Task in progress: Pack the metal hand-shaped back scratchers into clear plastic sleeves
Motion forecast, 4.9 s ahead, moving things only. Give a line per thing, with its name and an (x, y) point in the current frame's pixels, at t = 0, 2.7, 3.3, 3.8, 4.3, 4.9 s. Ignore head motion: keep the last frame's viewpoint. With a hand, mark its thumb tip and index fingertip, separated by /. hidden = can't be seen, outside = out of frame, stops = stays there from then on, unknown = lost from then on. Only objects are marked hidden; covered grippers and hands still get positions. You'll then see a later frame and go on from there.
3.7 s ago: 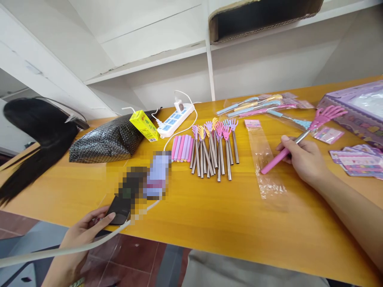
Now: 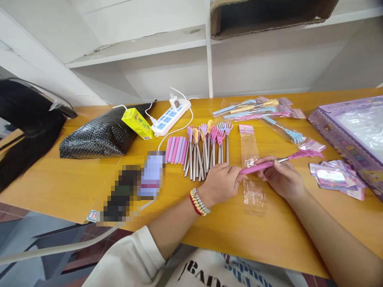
left hand: (244, 177)/(238, 174) (118, 196)/(116, 189) unknown
right hand: (272, 162)/(257, 164) (287, 154)/(263, 164) (286, 153)/(262, 165) (285, 153)/(262, 164) (285, 153)/(261, 163) (283, 150)/(260, 161)

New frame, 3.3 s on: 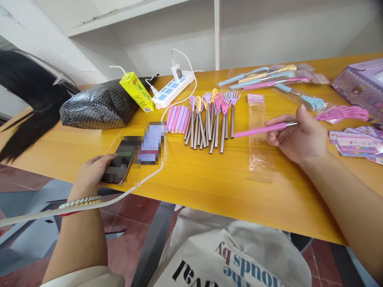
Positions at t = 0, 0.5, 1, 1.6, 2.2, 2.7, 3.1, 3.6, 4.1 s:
pink hand-shaped back scratcher: (294, 124) (294, 123) (295, 122) (295, 121) (293, 121) (291, 121) (292, 122) (292, 121) (282, 131)
right hand: (303, 105)/(271, 124) (300, 106)/(270, 124) (302, 105)/(270, 123) (298, 104)/(269, 121) (296, 106)/(267, 123) (295, 107)/(268, 123) (296, 106)/(268, 123) (295, 106)/(269, 123) (259, 131)/(256, 132)

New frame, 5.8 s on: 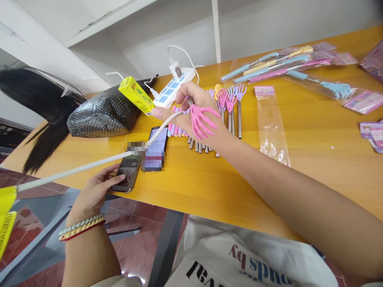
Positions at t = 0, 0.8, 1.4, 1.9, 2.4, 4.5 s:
pink hand-shaped back scratcher: hidden (191, 103) (192, 103) (190, 103) (190, 102) (193, 95)
white cable with yellow tag: hidden (131, 153) (130, 154) (129, 155) (128, 155) (128, 132)
left hand: (126, 177)/(123, 165) (129, 177)/(123, 165) (120, 172)/(121, 166) (120, 172)/(120, 166) (121, 172)/(121, 166) (116, 169)/(120, 167)

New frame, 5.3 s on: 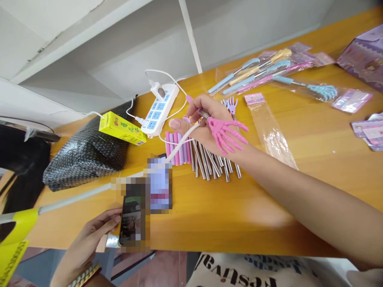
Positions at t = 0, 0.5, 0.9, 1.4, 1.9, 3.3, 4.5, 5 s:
white cable with yellow tag: (141, 175) (137, 179) (135, 180) (135, 183) (135, 183) (136, 185) stops
right hand: (174, 123)/(190, 119) (171, 126)/(188, 122) (170, 126)/(187, 123) (171, 131)/(187, 124) (171, 131)/(187, 125) (169, 133)/(186, 126) stops

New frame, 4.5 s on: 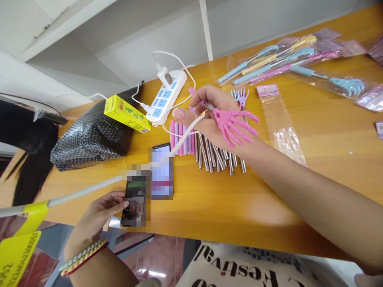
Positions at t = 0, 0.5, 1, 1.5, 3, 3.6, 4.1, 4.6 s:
pink hand-shaped back scratcher: (211, 107) (210, 106) (210, 107) (209, 107) (208, 110) (207, 110) (206, 113) (205, 114)
white cable with yellow tag: (139, 170) (140, 170) (140, 170) (139, 171) (139, 176) (137, 177) (136, 181) (135, 182)
right hand: (176, 118)/(194, 111) (176, 118)/(195, 111) (176, 118)/(194, 113) (174, 121)/(191, 112) (174, 120)/(192, 115) (175, 121)/(193, 117) (176, 124)/(190, 117) (176, 125)/(190, 119)

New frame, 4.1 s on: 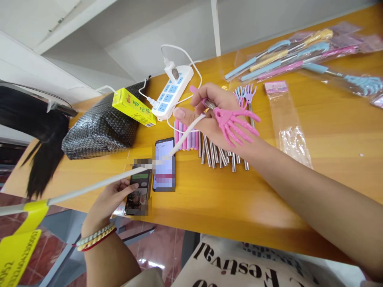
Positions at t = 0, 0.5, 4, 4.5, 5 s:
pink hand-shaped back scratcher: (211, 106) (211, 107) outside hidden hidden
white cable with yellow tag: (141, 169) (140, 169) (148, 198) stops
right hand: (182, 116)/(196, 110) (181, 116)/(195, 111) (371, 176)/outside unknown

